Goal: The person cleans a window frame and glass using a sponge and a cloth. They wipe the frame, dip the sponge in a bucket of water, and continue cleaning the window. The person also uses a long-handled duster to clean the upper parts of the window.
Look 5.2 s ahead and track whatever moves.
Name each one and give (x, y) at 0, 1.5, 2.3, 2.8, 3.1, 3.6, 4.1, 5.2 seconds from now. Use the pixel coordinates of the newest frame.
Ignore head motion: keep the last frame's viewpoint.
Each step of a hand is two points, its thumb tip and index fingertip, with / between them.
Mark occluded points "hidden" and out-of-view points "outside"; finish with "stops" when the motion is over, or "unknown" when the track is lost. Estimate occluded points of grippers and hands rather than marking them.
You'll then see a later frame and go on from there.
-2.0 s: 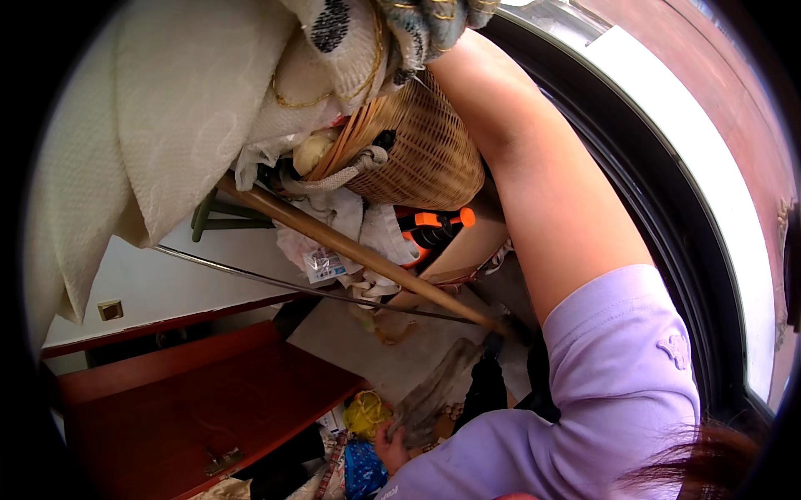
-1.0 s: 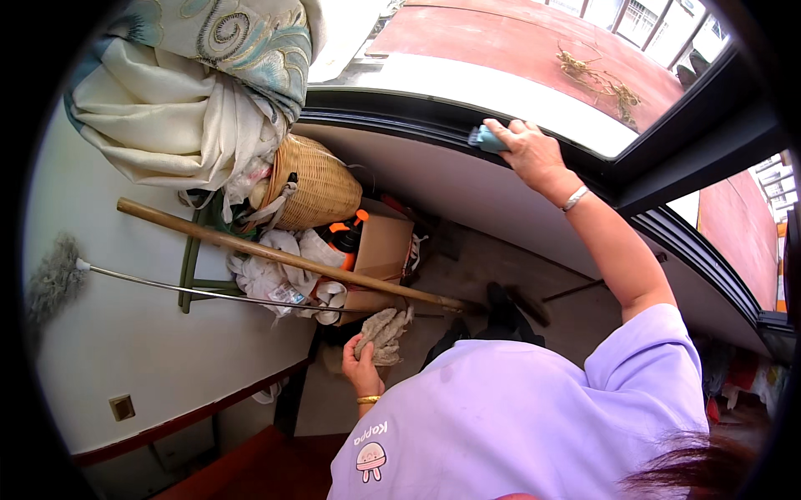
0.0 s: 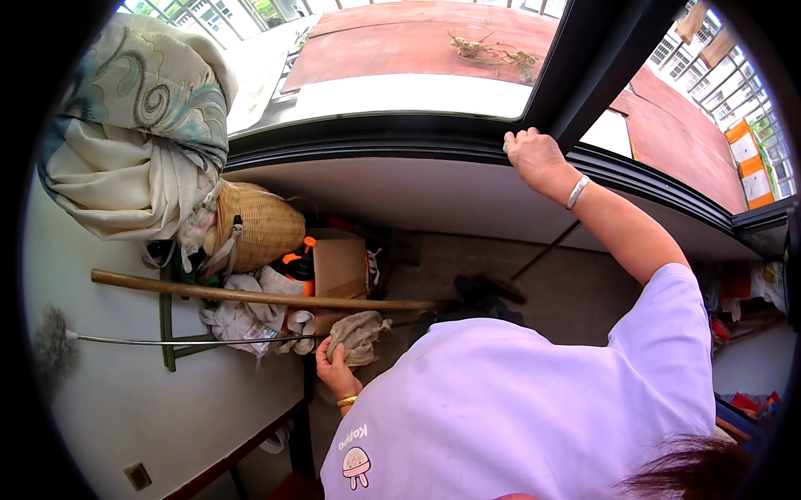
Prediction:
light blue sponge brush: (507, 146) (511, 141) (505, 141) (499, 134) hidden hidden hidden (599, 242)
gray-brown cleaning cloth: (355, 336) (362, 342) (359, 349) (359, 340) (359, 339) (359, 344) (359, 342) (387, 171)
left hand: (339, 347)/(330, 339) (343, 349)/(335, 341) (339, 358)/(332, 350) (338, 352)/(330, 344) (338, 352)/(329, 345) (339, 354)/(331, 347) (339, 354)/(331, 347) (384, 166)/(364, 136)
right hand: (523, 156)/(519, 146) (528, 145)/(527, 146) (522, 138)/(505, 130) (513, 139)/(493, 117) (524, 146)/(514, 142) (521, 142)/(517, 143) (518, 140)/(509, 140) (600, 251)/(607, 225)

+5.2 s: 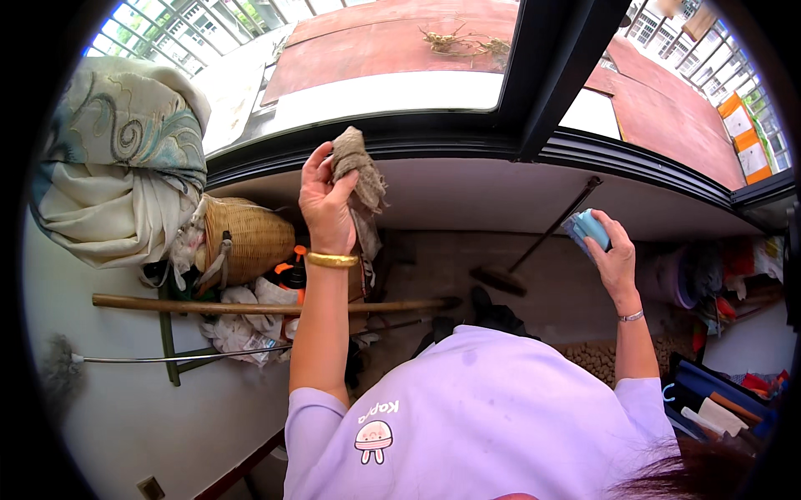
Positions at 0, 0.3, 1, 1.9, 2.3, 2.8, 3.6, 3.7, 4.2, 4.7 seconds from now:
light blue sponge brush: (588, 230) (589, 239) (608, 246) (605, 262) (595, 255) (583, 246) (601, 157) (575, 137) (558, 128) (559, 124)
gray-brown cleaning cloth: (359, 177) (497, 154) (446, 162) (421, 171) (326, 150) (488, 164) (486, 169) (487, 165) (490, 174) (493, 179)
left hand: (356, 172)/(334, 144) (492, 152)/(500, 138) (445, 147)/(445, 140) (396, 159)/(397, 139) (324, 151)/(316, 145) (480, 148)/(477, 131) (472, 146)/(477, 126) (475, 146)/(481, 127) (476, 152)/(481, 130) (481, 150)/(484, 128)
right hand: (590, 240)/(595, 211) (592, 247)/(597, 222) (609, 251)/(615, 229) (606, 263)/(612, 242) unknown

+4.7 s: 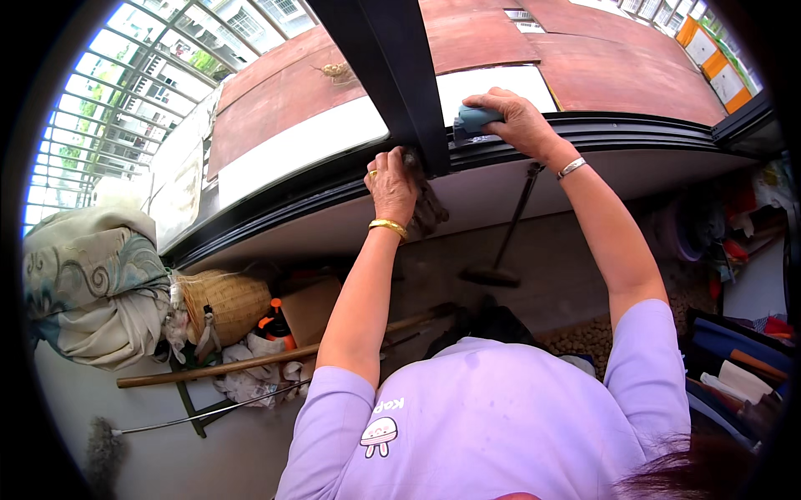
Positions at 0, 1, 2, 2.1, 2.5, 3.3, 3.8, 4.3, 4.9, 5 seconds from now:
light blue sponge brush: (476, 120) (470, 123) (461, 145) (462, 146) (581, 130) (629, 118) (604, 118) (667, 121) (658, 130) (623, 127)
left hand: (405, 171)/(402, 148) (394, 176)/(386, 166) (403, 167)/(392, 153) (404, 166)/(393, 152) (403, 169)/(391, 154) (393, 175)/(383, 164) (390, 176)/(377, 164) (388, 172)/(373, 160) (382, 177)/(369, 170) (382, 177)/(368, 169)
right hand: (485, 128)/(466, 107) (486, 132)/(465, 111) (478, 149)/(454, 127) (478, 153)/(455, 131) (584, 130)/(565, 113) (637, 128)/(626, 103) (615, 127)/(606, 104) (673, 128)/(663, 107) (667, 140)/(654, 115) (631, 134)/(622, 112)

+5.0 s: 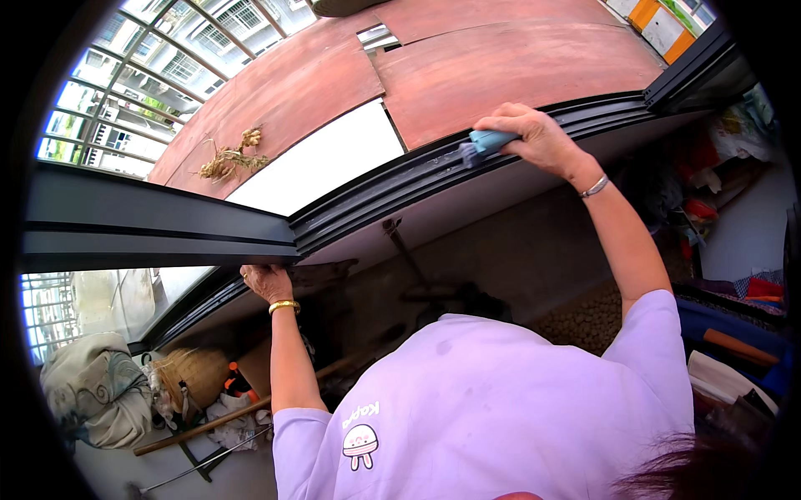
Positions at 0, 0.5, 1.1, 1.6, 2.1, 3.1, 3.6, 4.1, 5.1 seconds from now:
light blue sponge brush: (487, 144) (559, 118) (505, 145) (339, 215) (301, 230) (607, 118) (658, 107) (617, 104) (615, 105)
gray-brown cleaning cloth: (317, 274) (318, 271) (318, 274) (314, 274) (315, 274) (311, 276) hidden hidden (357, 255)
left hand: (271, 257)/(257, 254) (275, 254)/(258, 248) (278, 253)/(265, 249) (278, 252)/(266, 249) (281, 249)/(266, 239) (268, 260)/(254, 254) (253, 277)/(246, 275) (253, 278)/(246, 273) (310, 249)/(289, 236)
right hand: (503, 147)/(480, 126) (567, 127)/(545, 103) (514, 156)/(487, 135) (362, 213)/(331, 197) (319, 232)/(290, 221) (619, 134)/(607, 105) (662, 118)/(661, 95) (633, 111)/(618, 94) (624, 101)/(620, 95)

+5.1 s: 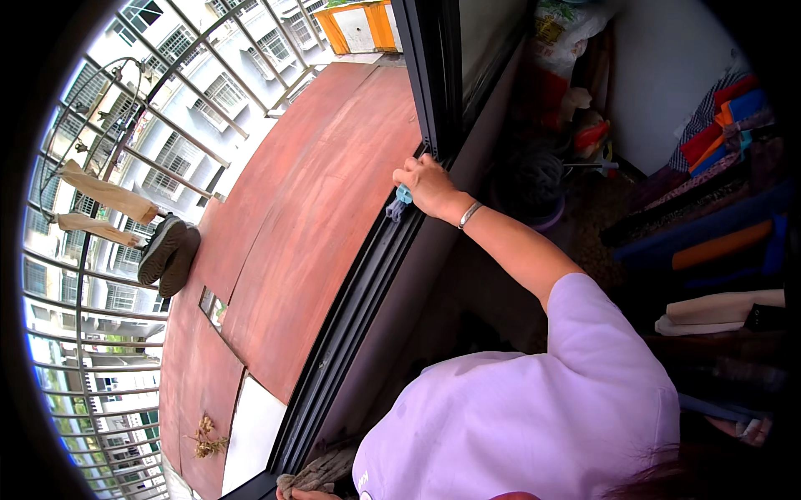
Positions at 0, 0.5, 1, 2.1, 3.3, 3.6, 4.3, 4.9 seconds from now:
light blue sponge brush: (402, 200) (459, 194) (516, 227) (515, 221) (488, 233) (511, 240) (460, 259) (492, 258)
gray-brown cleaning cloth: (315, 474) (317, 334) (415, 170) (441, 161) (443, 164) (438, 166) (427, 194) (423, 198)
left hand: (286, 490)/(271, 487) (267, 326)/(250, 319) (431, 195)/(422, 170) (454, 178)/(454, 157) (460, 191)/(459, 164) (449, 193)/(453, 167) (440, 225)/(442, 199) (431, 225)/(437, 200)
right hand: (406, 185)/(399, 183) (479, 200)/(468, 182) (529, 235)/(524, 215) (517, 220)/(522, 199) (483, 230)/(450, 213) (513, 237)/(498, 221) (458, 253)/(423, 241) (490, 252)/(471, 242)

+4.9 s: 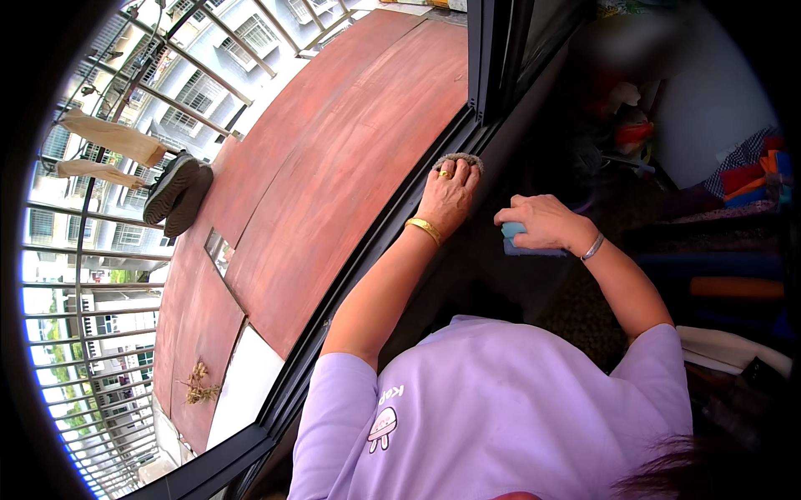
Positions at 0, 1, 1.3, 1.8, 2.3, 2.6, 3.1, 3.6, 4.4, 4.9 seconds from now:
light blue sponge brush: (522, 240) (493, 150) (501, 130) (494, 139) (479, 142) (484, 123) (448, 133) (434, 155) (555, 68) (526, 99)
gray-brown cleaning cloth: (459, 162) (389, 270) (390, 270) (391, 270) (391, 269) (391, 269) (391, 270) (389, 268) (420, 190) (416, 196)
left hand: (463, 192)/(474, 168) (389, 299)/(389, 264) (392, 299)/(391, 264) unknown
right hand: (521, 233)/(502, 219) (494, 125)/(498, 121) (493, 121)/(513, 102) (484, 141)/(505, 112) (469, 139)/(494, 112) (475, 120)/(507, 102) (440, 130)/(465, 99) (431, 151)/(445, 123) (554, 65)/(574, 56) (525, 107)/(531, 75)

